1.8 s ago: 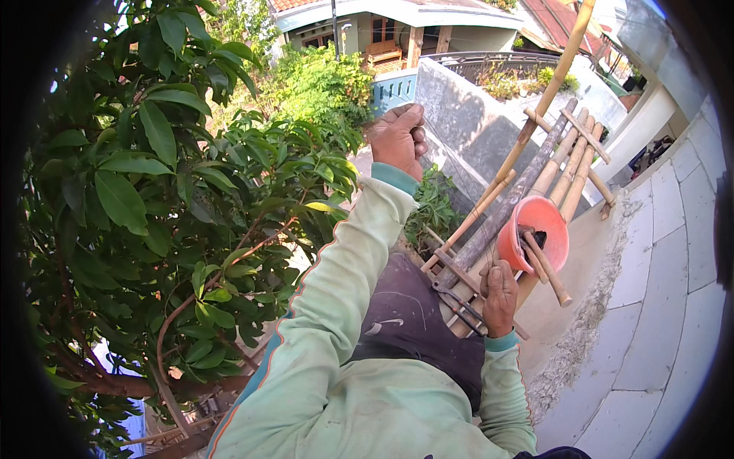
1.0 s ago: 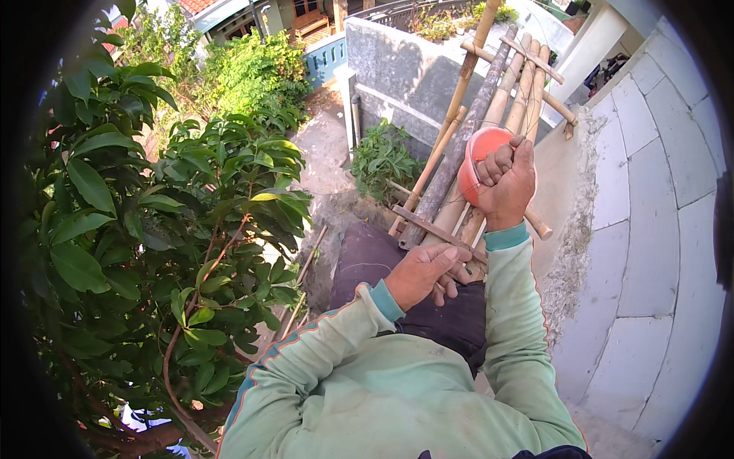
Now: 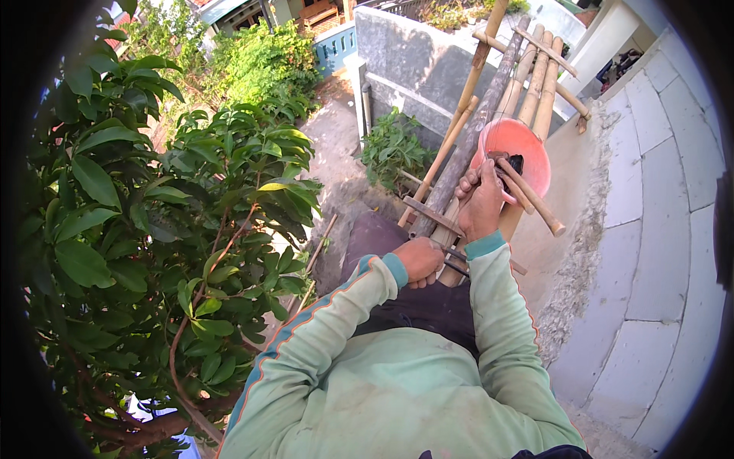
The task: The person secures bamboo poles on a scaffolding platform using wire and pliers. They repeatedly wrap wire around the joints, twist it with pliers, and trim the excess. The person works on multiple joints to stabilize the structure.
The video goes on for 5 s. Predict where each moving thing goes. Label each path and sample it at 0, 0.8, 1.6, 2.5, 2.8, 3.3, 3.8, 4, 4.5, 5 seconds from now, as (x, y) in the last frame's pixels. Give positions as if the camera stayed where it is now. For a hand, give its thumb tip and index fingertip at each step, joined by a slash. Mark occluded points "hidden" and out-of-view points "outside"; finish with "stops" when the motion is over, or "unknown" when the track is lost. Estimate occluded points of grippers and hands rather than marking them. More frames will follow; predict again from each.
thin tie wire: (452, 223) (406, 219) (379, 248) (415, 267) (412, 268) (411, 265) (406, 278) (401, 282) (408, 297) (404, 281)
left hand: (439, 261)/(434, 272) (366, 142)/(380, 150) (284, 166)/(308, 174) (391, 278)/(394, 275) (397, 273)/(399, 272) (396, 267)/(403, 276) (400, 284)/(404, 291) (394, 287)/(397, 294) (402, 302)/(400, 298) (391, 279)/(391, 276)
right hand: (491, 159)/(481, 167) (418, 243)/(421, 239) (446, 297)/(439, 302) (451, 251)/(437, 253) (449, 252)/(442, 231) (420, 259)/(427, 227) (413, 280)/(411, 274) (406, 288)/(408, 279) (416, 302)/(419, 299) (453, 291)/(452, 282)

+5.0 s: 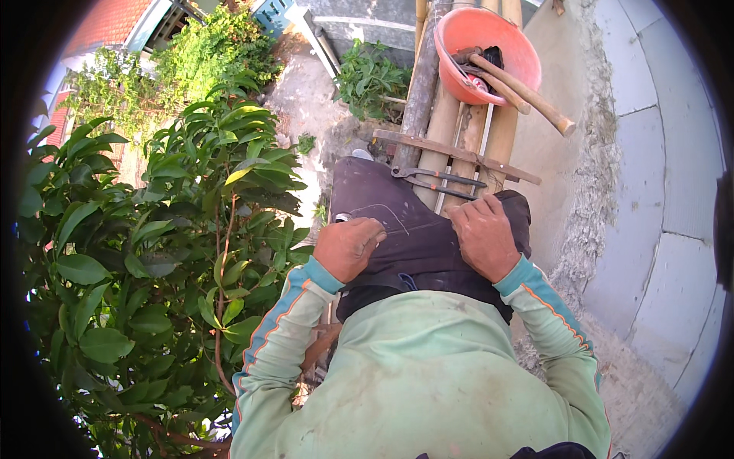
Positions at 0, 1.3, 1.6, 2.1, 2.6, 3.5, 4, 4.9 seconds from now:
thin tie wire: (393, 233) (285, 207) (286, 225) (398, 194) (456, 156) (413, 141) stops
left hand: (378, 235)/(377, 232) (284, 220)/(268, 225) (276, 238)/(282, 227) (390, 251)/(392, 206) (461, 192)/(458, 165) (364, 135)/(387, 138) (380, 138)/(395, 141) (390, 100)/(415, 104)
right hand: (457, 228)/(453, 217) (479, 213)/(476, 214) (475, 168)/(467, 163) (427, 118)/(428, 111) (448, 131)/(449, 130) (449, 127)/(441, 123) (427, 153)/(437, 130) (423, 155)/(431, 133)

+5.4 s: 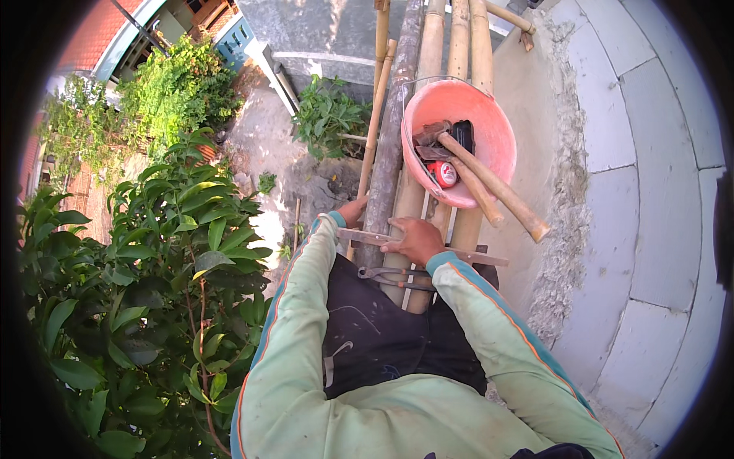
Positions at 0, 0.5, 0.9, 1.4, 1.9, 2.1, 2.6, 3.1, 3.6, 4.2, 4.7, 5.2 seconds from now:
thin tie wire: (376, 236) (380, 237) (375, 237) (372, 240) (380, 238) (381, 243) (386, 242) (379, 247) (363, 243) (368, 234) (381, 235) (362, 232)
left hand: (370, 194)/(378, 200) (365, 212)/(373, 225) (349, 254)/(349, 252) (352, 244)/(349, 242) (361, 238)/(355, 235) (372, 232)/(366, 227) (382, 234)/(377, 230) (378, 233)/(374, 229) (377, 231)/(370, 228) (387, 234)/(373, 230) (379, 227)/(372, 227) (334, 204)/(331, 212)
right hand: (387, 250)/(395, 221) (390, 250)/(398, 222) (390, 249)/(396, 220) (390, 244)/(398, 220) (401, 223)/(402, 217) (403, 227)/(402, 221) (401, 227)/(396, 222) (391, 248)/(392, 244) (381, 229)/(378, 224) (380, 214)/(381, 208) (392, 215)/(393, 210) (413, 257)/(410, 253)

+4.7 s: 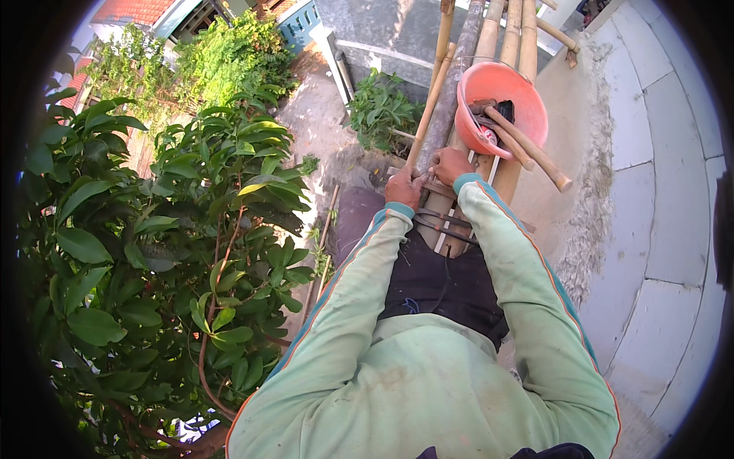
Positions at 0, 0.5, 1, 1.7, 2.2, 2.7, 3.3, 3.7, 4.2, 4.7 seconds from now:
metal pliers: (442, 223) (442, 223) (425, 217) (465, 196) (440, 183) (429, 184) (445, 216) (431, 191) (436, 202) (421, 185)
thin tie wire: (425, 174) (406, 178) (415, 183) (415, 183) (414, 182) (411, 185) (417, 183) (410, 182) (414, 182) (401, 182)
left hand: (422, 177)/(416, 176) (383, 156)/(378, 166) (393, 155)/(392, 168) (404, 163)/(403, 172) (405, 162)/(405, 170) (407, 162)/(406, 173) (406, 163)/(406, 174) (400, 161)/(399, 172) (402, 161)/(400, 171) (399, 163)/(390, 174)
right hand: (435, 168)/(436, 165) (449, 204)/(447, 202) (450, 229)/(449, 216) (498, 210)/(497, 193) (468, 181)/(479, 164) (458, 176)/(469, 159) (458, 239)/(470, 235) (453, 203)/(460, 195) (452, 227)/(464, 210) (457, 188)/(476, 195)

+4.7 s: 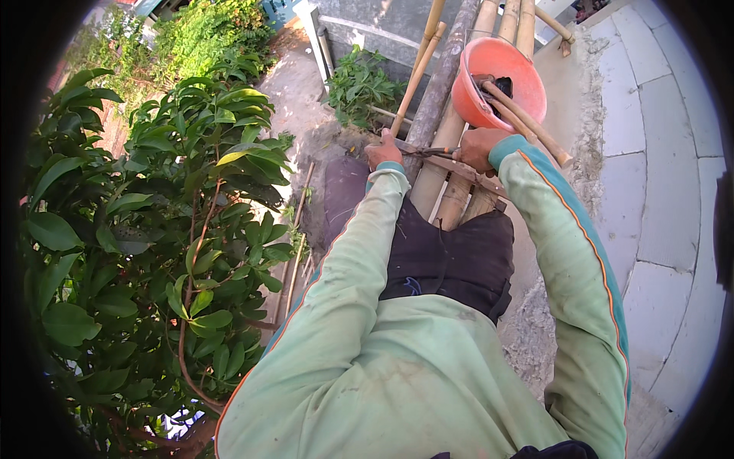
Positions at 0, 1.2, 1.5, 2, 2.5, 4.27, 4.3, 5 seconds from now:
metal pliers: (438, 153) (459, 187) (441, 154) (451, 173) (449, 163) (453, 163) (452, 163) (463, 169)
thin tie wire: (409, 151) (426, 153) (413, 152) stops
left hand: (403, 134)/(391, 146) (456, 157)/(468, 169) (464, 149)/(473, 160) (463, 163)/(475, 179) (468, 155)/(476, 166) (469, 155)/(475, 164) (470, 157)/(475, 166) (460, 150)/(470, 161)
right hand: (470, 162)/(486, 172) (463, 176)/(453, 189) (474, 186)/(482, 178) (466, 197)/(468, 203) (480, 188)/(485, 177) (488, 189)/(492, 179) (489, 191)/(493, 181) (474, 198)/(480, 200)

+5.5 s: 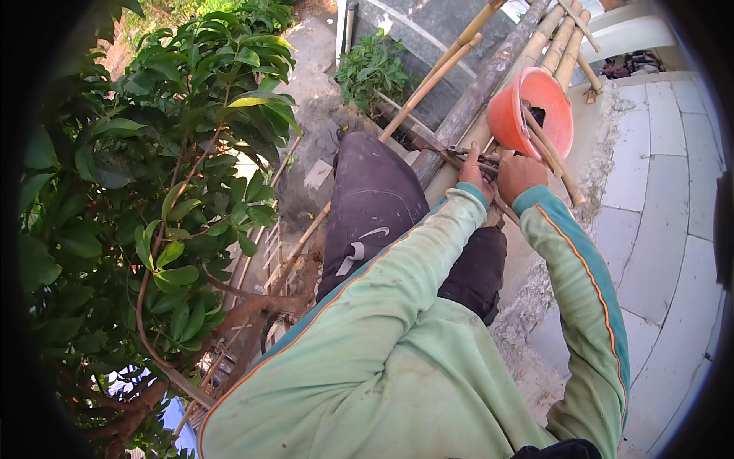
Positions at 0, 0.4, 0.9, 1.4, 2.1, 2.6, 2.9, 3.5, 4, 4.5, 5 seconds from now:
metal pliers: (468, 158) (476, 151) (487, 165) (483, 161) (496, 166) (499, 176) (485, 159) (477, 166) (472, 158) (487, 156) (498, 168)
thin tie wire: (429, 147) (432, 145) (447, 153) (448, 153) (442, 149) (446, 150) (445, 149) (442, 149) stops
left hand: (469, 141)/(485, 154) (481, 139)/(487, 145) (463, 137)/(486, 146) (479, 167)/(461, 149) (501, 170)/(499, 149) (498, 179)/(500, 157) (489, 165)/(493, 148) (483, 176)/(482, 154) (446, 137)/(444, 117) (493, 167)/(489, 149) (499, 177)/(497, 156)
right hand: (505, 175)/(509, 172) (507, 171)/(514, 173) (502, 168)/(500, 159) (497, 160)/(505, 168) (509, 178)/(510, 168) (502, 188)/(510, 186) (501, 163)/(506, 155) (498, 168)/(500, 163) (501, 175)/(501, 173) (505, 158)/(509, 154) (511, 172)/(514, 163)

